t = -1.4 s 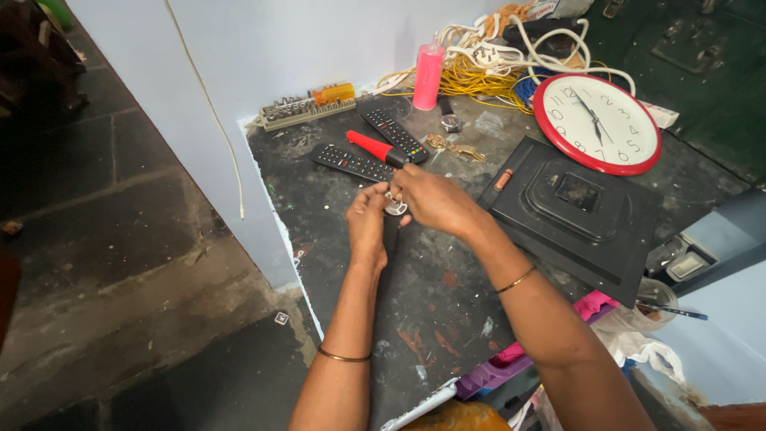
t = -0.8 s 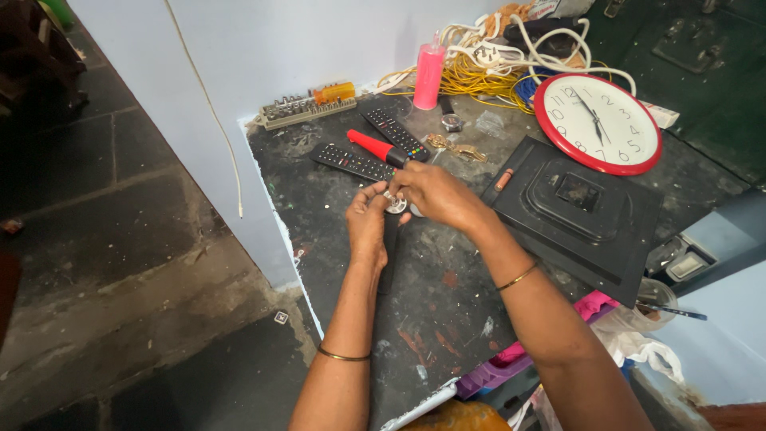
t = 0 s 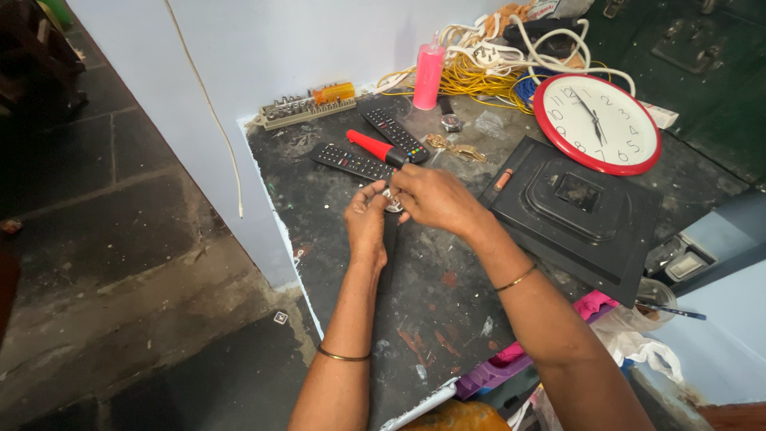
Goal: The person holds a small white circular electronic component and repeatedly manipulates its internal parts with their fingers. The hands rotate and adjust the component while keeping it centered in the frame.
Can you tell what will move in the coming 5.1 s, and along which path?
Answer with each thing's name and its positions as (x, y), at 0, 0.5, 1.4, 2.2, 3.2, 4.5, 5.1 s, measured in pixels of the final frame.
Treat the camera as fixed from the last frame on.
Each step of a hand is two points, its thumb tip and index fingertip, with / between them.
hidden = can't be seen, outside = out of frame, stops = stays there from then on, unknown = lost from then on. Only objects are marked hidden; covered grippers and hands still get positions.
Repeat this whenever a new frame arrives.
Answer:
open wristwatch with white movement and black strap: (393, 201) (389, 195) (383, 187) (374, 188) (388, 180) (402, 173) (394, 187)
left hand: (385, 193)/(384, 182) (386, 194)/(380, 179) (381, 193)/(380, 171) (370, 193)/(363, 170) (389, 189)/(380, 167) (396, 184)/(394, 174) (389, 193)/(384, 178)
right hand: (399, 194)/(401, 191) (410, 179)/(405, 172) (400, 200)/(386, 197) (406, 180)/(395, 187) (418, 156)/(409, 151) (415, 152)/(408, 149) (409, 169)/(400, 164)

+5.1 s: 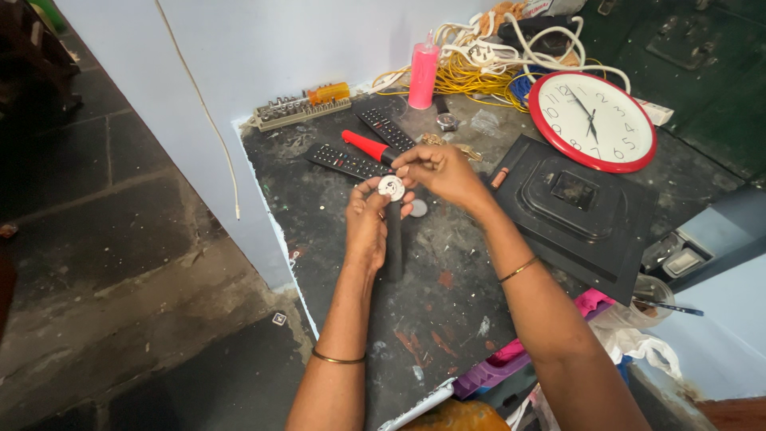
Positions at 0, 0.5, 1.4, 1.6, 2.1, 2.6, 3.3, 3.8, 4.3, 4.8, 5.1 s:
left hand: (386, 194)/(382, 179) (392, 194)/(387, 171) (394, 187)/(395, 186) stops
right hand: (406, 170)/(397, 165) (405, 174)/(395, 170) (401, 179)/(397, 181) stops

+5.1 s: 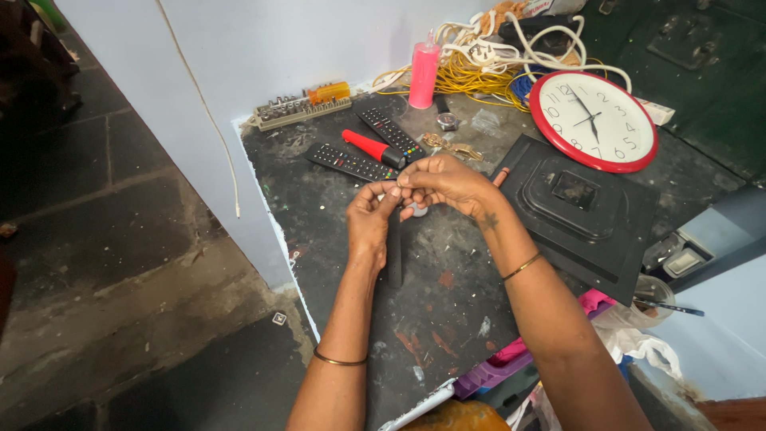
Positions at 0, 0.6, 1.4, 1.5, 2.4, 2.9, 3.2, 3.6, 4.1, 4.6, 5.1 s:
left hand: (397, 188)/(398, 187) (387, 192)/(383, 179) (378, 195)/(374, 179) stops
right hand: (407, 180)/(401, 186) (404, 177)/(402, 186) (394, 187)/(392, 185) (396, 188)/(392, 183) stops

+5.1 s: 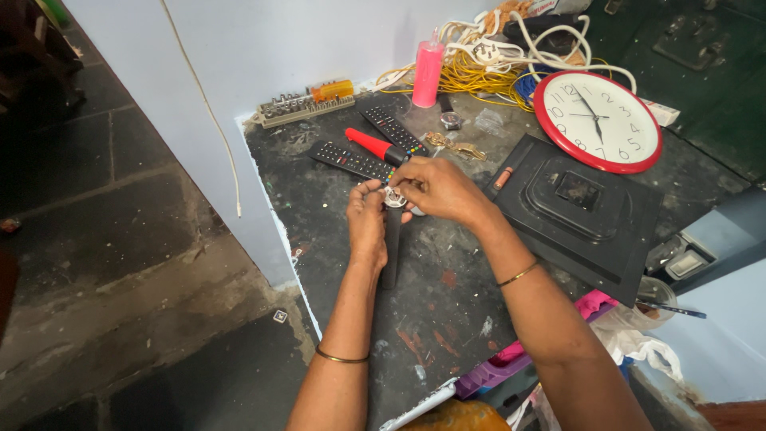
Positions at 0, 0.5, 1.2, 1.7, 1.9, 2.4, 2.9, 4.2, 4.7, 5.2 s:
open wristwatch with white movement and black strap: (395, 198) (396, 200) (397, 200) (399, 197) (400, 198) (399, 198) (398, 198) (399, 193) (402, 184) (390, 181)
left hand: (381, 191)/(379, 181) (384, 193)/(381, 181) (385, 191)/(382, 181) (385, 191)/(383, 180) (386, 192)/(383, 182) (386, 191)/(383, 182) (386, 192)/(382, 183) (385, 190)/(381, 177) (392, 191)/(379, 172) (392, 192)/(375, 163)
right hand: (403, 189)/(396, 181) (400, 193)/(398, 187) (403, 190)/(404, 186) (403, 187)/(405, 189) (405, 186)/(403, 189) (403, 187)/(402, 185) (410, 193)/(400, 192) (406, 177)/(408, 173) (406, 172)/(405, 170) (410, 166)/(412, 160)

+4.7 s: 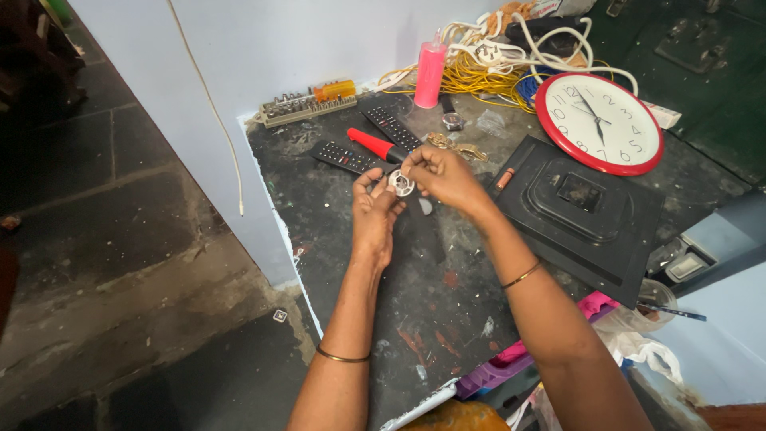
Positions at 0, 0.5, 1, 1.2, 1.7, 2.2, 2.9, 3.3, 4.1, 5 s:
open wristwatch with white movement and black strap: (401, 183) (389, 180) (376, 175) (377, 169) (411, 146) (406, 156) (396, 173) (397, 173) (397, 174) (390, 172)
left hand: (391, 190)/(379, 171) (392, 191)/(374, 162) (374, 183)/(359, 164) (381, 182)/(357, 160) (429, 202)/(399, 150) (399, 183)/(379, 162) (391, 186)/(385, 169) (394, 186)/(387, 169) (395, 186)/(388, 169) (389, 187)/(383, 170)
right hand: (405, 171)/(404, 170) (409, 165)/(412, 159) (399, 183)/(396, 183) (400, 175)/(399, 176) (421, 149)/(418, 149) (415, 160)/(414, 157) (408, 169)/(409, 162) (406, 174)/(405, 164) (408, 178)/(404, 172) (406, 187)/(394, 175)

